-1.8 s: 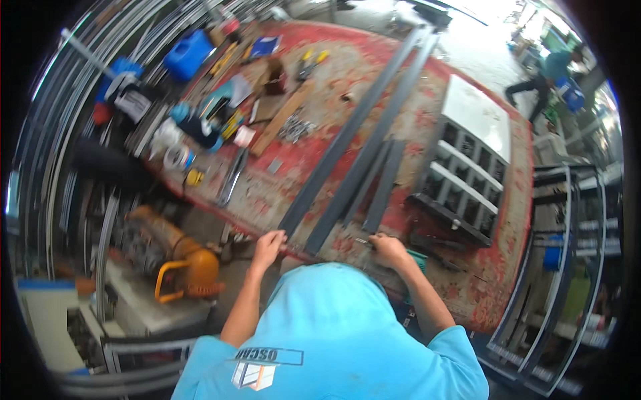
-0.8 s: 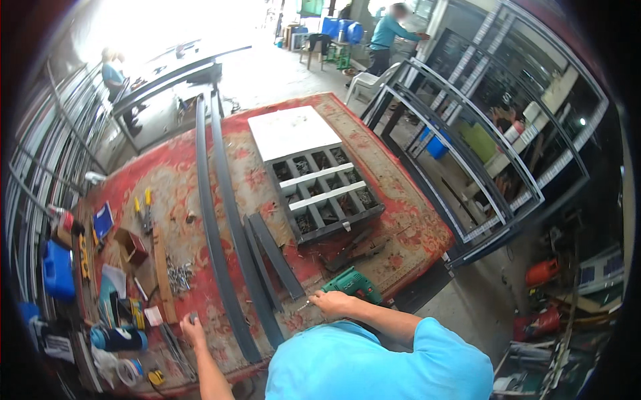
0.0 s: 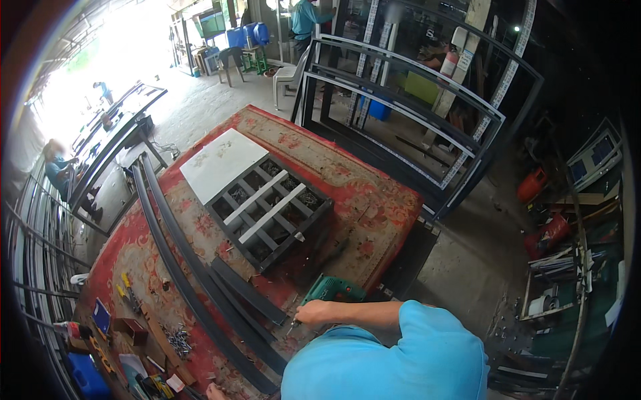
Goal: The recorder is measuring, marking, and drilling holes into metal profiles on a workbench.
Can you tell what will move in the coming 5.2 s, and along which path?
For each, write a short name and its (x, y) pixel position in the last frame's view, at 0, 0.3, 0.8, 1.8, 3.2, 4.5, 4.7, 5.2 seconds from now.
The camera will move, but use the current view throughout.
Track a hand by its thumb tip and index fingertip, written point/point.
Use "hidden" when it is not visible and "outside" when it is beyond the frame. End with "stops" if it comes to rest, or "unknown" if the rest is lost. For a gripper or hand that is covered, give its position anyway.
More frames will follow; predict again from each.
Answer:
long dark gray metal profile: (180, 288) (180, 288) (180, 288) (180, 288) (181, 288) (187, 302) (188, 306) (203, 326)
left hand: (207, 380)/(212, 383) (231, 397)/(235, 397) outside (263, 396)/(268, 398) (272, 397)/(274, 397) (270, 384)/(271, 387) (271, 387)/(273, 389) (278, 396)/(280, 398)
right hand: (309, 323)/(305, 319) (309, 324)/(305, 321) (307, 326)/(304, 323) (307, 331)/(304, 328) (308, 332)/(301, 331) (293, 353)/(279, 350) (298, 356)/(282, 354) (301, 345)/(285, 343)

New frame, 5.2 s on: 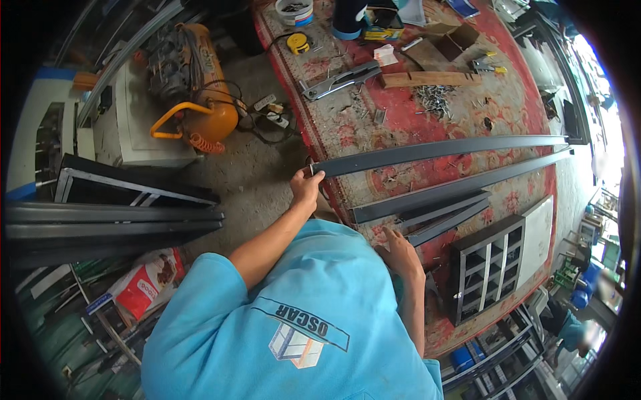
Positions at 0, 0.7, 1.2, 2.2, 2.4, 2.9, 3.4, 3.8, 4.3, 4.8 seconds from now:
long dark gray metal profile: (446, 148) (448, 146) (450, 146) (446, 144) (446, 145) (447, 146) (487, 147) (491, 144) (489, 145) (468, 146)
small gray metal bracket: (311, 168) (324, 166) (324, 167) (323, 163) (324, 165) (326, 164) (315, 164) (309, 160) (312, 155) (312, 149)
left hand: (324, 171)/(317, 167) (336, 169)/(327, 165) (312, 156)/(320, 158) (334, 161)/(332, 162) (335, 163)/(330, 167) (337, 165)/(330, 165) (323, 163)/(318, 165) (321, 158)/(316, 159) (324, 156)/(319, 156) (326, 150)/(321, 152)
right hand: (380, 248)/(388, 228) (385, 230)/(393, 209) (364, 186)/(364, 159) (364, 191)/(359, 160) unknown

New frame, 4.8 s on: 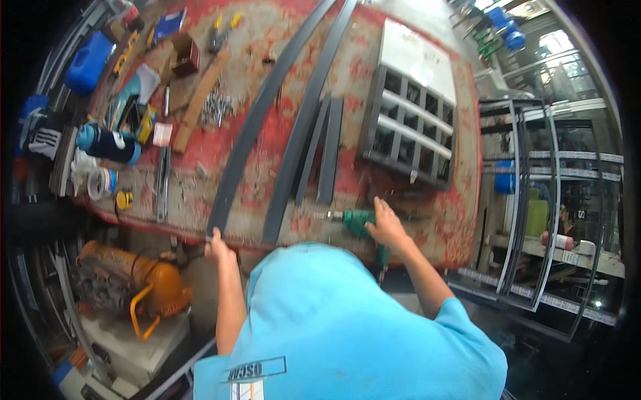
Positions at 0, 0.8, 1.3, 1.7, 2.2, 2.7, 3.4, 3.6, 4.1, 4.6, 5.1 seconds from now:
long dark gray metal profile: (260, 105) (256, 119) (253, 119) (252, 118) (248, 125) (250, 118) stops
green electric drill: (363, 222) (368, 226) (361, 198) (230, 201) (209, 229) (202, 233) (189, 244) stops
small gray metal bracket: (209, 238) (218, 237) (224, 233) (224, 230) stops
left hand: (215, 228)/(216, 232) (221, 227)/(221, 230) (226, 225)/(226, 230) (228, 223)/(227, 228) stops
right hand: (368, 225)/(378, 199) (378, 240)/(375, 236) (385, 215)/(373, 200) (249, 202)/(248, 183) (222, 230)/(215, 203) (217, 233)/(208, 206) (201, 243)/(193, 219) (201, 242)/(194, 218) (201, 240)/(193, 217) (201, 238)/(193, 216) (199, 243)/(192, 217)

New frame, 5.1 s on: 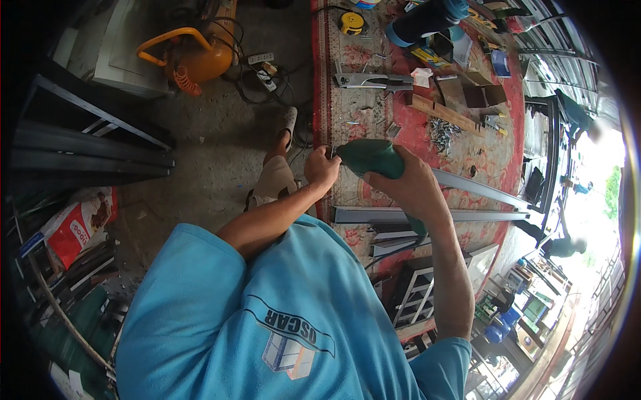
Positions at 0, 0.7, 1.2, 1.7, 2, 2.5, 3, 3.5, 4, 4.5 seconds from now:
green electric drill: (372, 159) (408, 219) (394, 223) (382, 218) (383, 218) (383, 216) (381, 210) stops
left hand: (338, 156)/(332, 150) (325, 166)/(326, 161) (349, 187)/(353, 178) (345, 188)/(347, 183) (346, 188)/(348, 183) (346, 188)/(348, 183) (344, 186)/(346, 183) stops
right hand: (374, 177)/(387, 154) (409, 241)/(424, 218) (394, 245)/(409, 227) (382, 238)/(401, 218) (382, 237)/(401, 217) (382, 236)/(400, 217) (383, 230)/(398, 211) (380, 227)/(398, 201) (380, 229)/(397, 202) (380, 231)/(396, 208)

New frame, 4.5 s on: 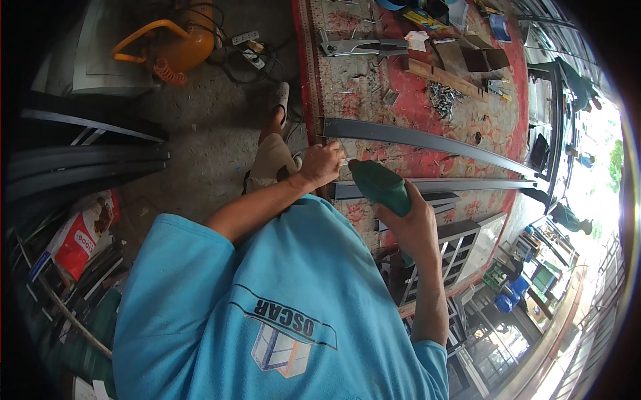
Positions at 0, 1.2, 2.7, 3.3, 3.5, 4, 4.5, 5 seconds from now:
green electric drill: (382, 186) (409, 259) (351, 288) (353, 282) (356, 284) (367, 279) stops
small gray metal bracket: hidden hidden (282, 129) (296, 128) (292, 123) (289, 126) (305, 134) (329, 135)
left hand: (340, 162)/(342, 160) (339, 160)/(343, 157) (283, 132)/(284, 130) (301, 128)/(300, 125) (302, 127)/(299, 124) (301, 130)/(294, 128) (314, 138)/(312, 136) (333, 141)/(338, 135)
right hand: (382, 208)/(399, 182) (403, 278)/(415, 262) (347, 284)/(350, 283) (349, 279)/(350, 262) (355, 274)/(354, 260) (405, 188)/(406, 185) (426, 109)/(426, 104) (427, 121)/(426, 118)

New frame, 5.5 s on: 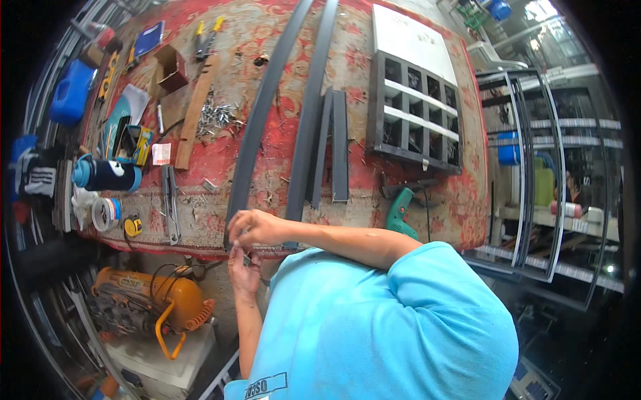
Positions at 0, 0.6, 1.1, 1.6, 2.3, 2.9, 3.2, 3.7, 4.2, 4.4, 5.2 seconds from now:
black hand rivet gun: (403, 186) (392, 174) (403, 157) (376, 176) (387, 179) (357, 210) (345, 218) (343, 211) (343, 211) (343, 213) (333, 196)
small silver rivet: (238, 246) (264, 235) (285, 226) (289, 232) (281, 249) (291, 191) (294, 192) (292, 195) (293, 195) (300, 197) hidden
left hand: (238, 245)/(244, 240) (275, 235)/(277, 235) (282, 230)/(285, 229) (286, 234)/(288, 234) (275, 242)/(275, 239) (273, 191)/(275, 199) (269, 182)/(274, 190) (278, 189)/(280, 197) (277, 190)/(278, 198) (282, 193)/(286, 201) (263, 239)/(257, 231)
right hand: (238, 241)/(235, 238) (386, 191)/(384, 184) (394, 170)/(394, 152) (375, 173)/(369, 163) (386, 197)/(389, 189) (363, 227)/(360, 210) (350, 228)/(348, 218) (361, 218)/(341, 201) (365, 219)/(343, 202) (365, 222)/(345, 209) (346, 207)/(335, 195)

